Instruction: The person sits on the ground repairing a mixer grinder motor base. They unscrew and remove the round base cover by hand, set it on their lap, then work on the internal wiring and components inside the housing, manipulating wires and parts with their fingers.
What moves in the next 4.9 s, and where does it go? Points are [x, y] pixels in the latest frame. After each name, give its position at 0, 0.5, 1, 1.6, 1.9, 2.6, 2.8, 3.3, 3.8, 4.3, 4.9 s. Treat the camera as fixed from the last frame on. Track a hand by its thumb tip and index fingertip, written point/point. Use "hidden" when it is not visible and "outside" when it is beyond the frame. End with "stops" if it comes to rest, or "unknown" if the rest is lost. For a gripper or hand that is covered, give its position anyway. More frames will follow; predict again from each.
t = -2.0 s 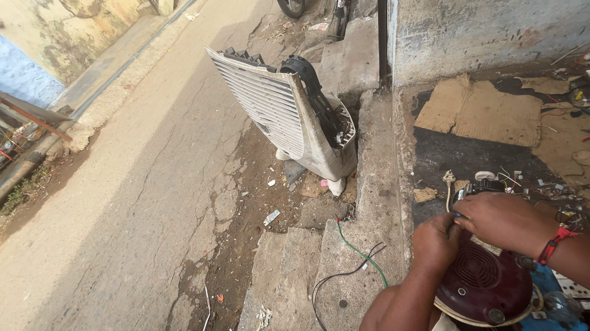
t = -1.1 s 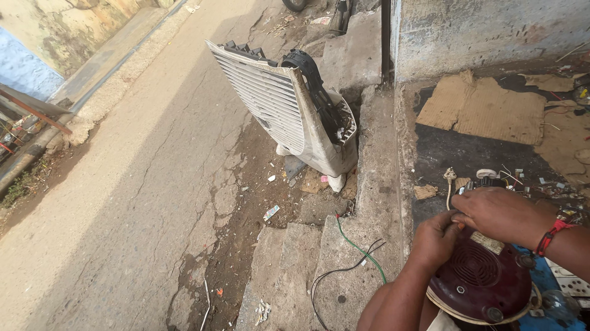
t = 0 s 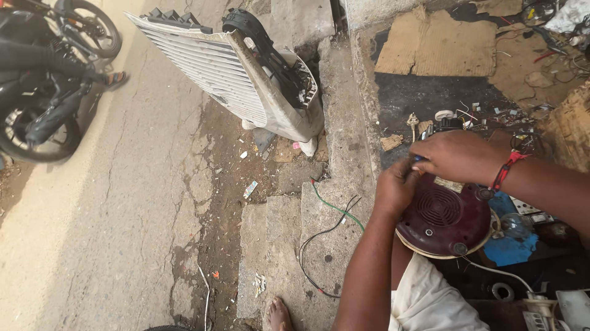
blue-handled screwdriver: [418, 158] hidden hidden hidden hidden hidden [419, 173] [429, 198] [437, 218] [444, 225] [433, 212]
left hand: [422, 171]/[417, 161] [419, 167]/[410, 166] [420, 173]/[418, 165] [402, 167]/[391, 164] [395, 172]/[391, 166] [413, 188]/[389, 170] [419, 204]/[395, 185] [420, 226]/[396, 204] [427, 238]/[399, 216] [426, 242]/[396, 220] [427, 237]/[400, 216]
right hand: [418, 168]/[423, 157] [411, 164]/[429, 158] [421, 169]/[423, 161] [397, 165]/[406, 158] [402, 168]/[401, 161] [414, 173]/[419, 167] [424, 180]/[424, 170] [426, 209]/[423, 194] [440, 230]/[431, 210] [448, 241]/[440, 219] [429, 221]/[429, 203]

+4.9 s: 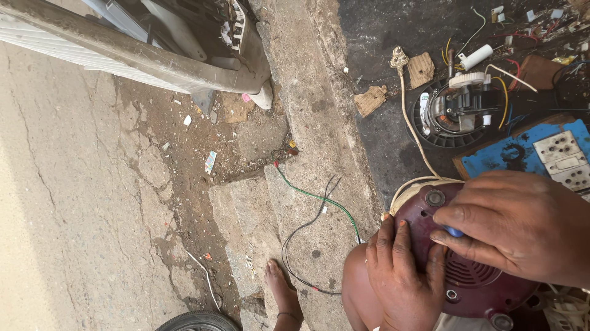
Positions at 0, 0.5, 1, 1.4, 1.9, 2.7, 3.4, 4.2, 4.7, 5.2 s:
blue-handled screwdriver: [451, 230] [447, 216] hidden hidden hidden hidden hidden [387, 164] [394, 164] [387, 166]
left hand: [440, 247]/[401, 222] [438, 236]/[400, 213] [426, 202]/[392, 182] [362, 218]/[331, 204] outside/[282, 324] outside/[297, 314] [371, 236]/[364, 217] [383, 154]/[383, 151] [373, 150]/[370, 132] [372, 152]/[370, 149]
right hand: [446, 245]/[444, 217] [443, 231]/[438, 204] [407, 193]/[415, 178] [380, 168]/[387, 153] [373, 156]/[381, 133] [391, 164]/[379, 144] [392, 182]/[382, 160] [376, 180]/[386, 151] [376, 188]/[386, 165] [377, 189]/[386, 161]

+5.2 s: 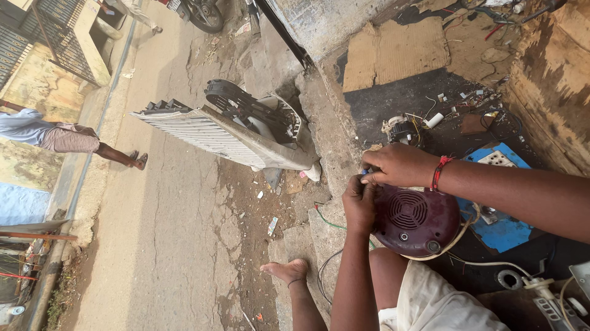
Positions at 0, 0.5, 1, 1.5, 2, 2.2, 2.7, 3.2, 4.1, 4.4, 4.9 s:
blue-handled screwdriver: [365, 171] [371, 166] [378, 161] [385, 154] [459, 180] [457, 174] [456, 176] [456, 174] [507, 172] [520, 201] [428, 242]
left hand: [373, 181]/[372, 180] [375, 181]/[372, 178] [379, 180]/[377, 171] [378, 194]/[352, 188] [381, 211]/[371, 220] [382, 211]/[372, 219] [384, 215]/[374, 223] [381, 213]/[373, 222] [394, 241]/[383, 231] [402, 251]/[386, 238] [409, 260]/[392, 245]
right hand: [360, 185]/[366, 170] [353, 181]/[367, 169] [361, 182]/[367, 168] [381, 165]/[382, 156] [437, 186]/[455, 170] [435, 183]/[453, 171] [438, 182]/[455, 171] [437, 179]/[453, 169] [491, 182]/[495, 172] [521, 207]/[501, 198] [438, 250]/[421, 235]

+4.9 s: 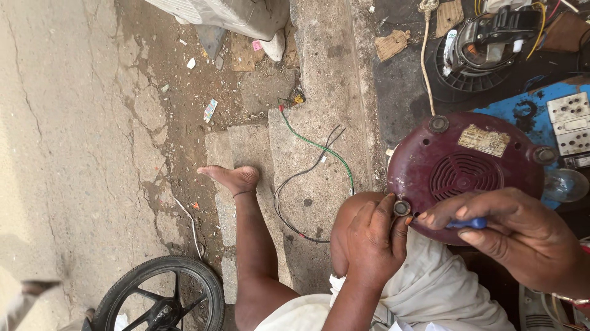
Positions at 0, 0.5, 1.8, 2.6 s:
blue-handled screwdriver: [464, 222] [462, 233] [444, 197] [449, 229]
left hand: [407, 216]/[391, 196] [406, 213]/[390, 193] [405, 195]/[391, 179] [409, 217]/[394, 196]
right hand: [472, 234]/[459, 214] [460, 242]/[450, 225] [440, 207]/[439, 191] [444, 244]/[454, 218]

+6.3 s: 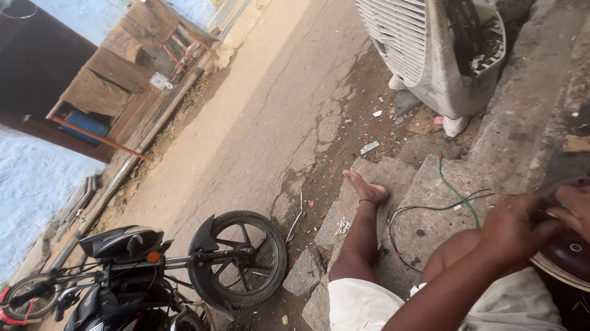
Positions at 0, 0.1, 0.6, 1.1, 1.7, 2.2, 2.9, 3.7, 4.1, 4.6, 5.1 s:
blue-handled screwdriver: hidden hidden [552, 220] [575, 236] outside outside hidden hidden hidden hidden hidden
round maroon base cover: [567, 230] [567, 230] [567, 230] [567, 230] [567, 230] [567, 230] [567, 230] outside outside outside [557, 208]
left hand: [560, 228]/[550, 218] [559, 232]/[556, 219] [542, 229]/[528, 223] [539, 244]/[534, 231] [517, 246]/[495, 208] [515, 227]/[491, 202] [510, 229]/[492, 221] [520, 213]/[501, 209] [515, 206]/[495, 204] [495, 196]/[479, 194] [468, 196]/[457, 197]

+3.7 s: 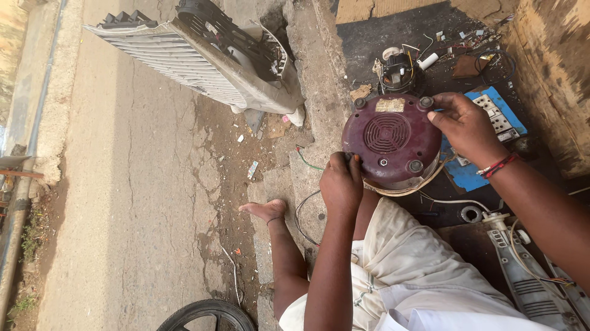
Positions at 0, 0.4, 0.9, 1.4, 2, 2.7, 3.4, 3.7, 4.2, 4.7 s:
round maroon base cover: [390, 138] [387, 135] [375, 135] [361, 141] [378, 140] [404, 159] [399, 166] [401, 170] [419, 197] [427, 216]
left hand: [356, 156]/[345, 160] [350, 153]/[341, 159] [337, 154]/[329, 158] [325, 164]/[320, 169] [337, 161]/[332, 162] [366, 182]/[356, 177] [366, 197]/[353, 190] [369, 206]/[357, 197] [378, 226]/[363, 216] [382, 239]/[369, 228]
right hand: [426, 111]/[427, 95] [425, 98]/[421, 88] [411, 93]/[404, 91] [404, 107]/[395, 104] [418, 117]/[410, 108] [453, 161]/[445, 153] [449, 169]/[442, 155] [453, 175]/[444, 159] [459, 199]/[449, 175] [461, 214]/[451, 194]

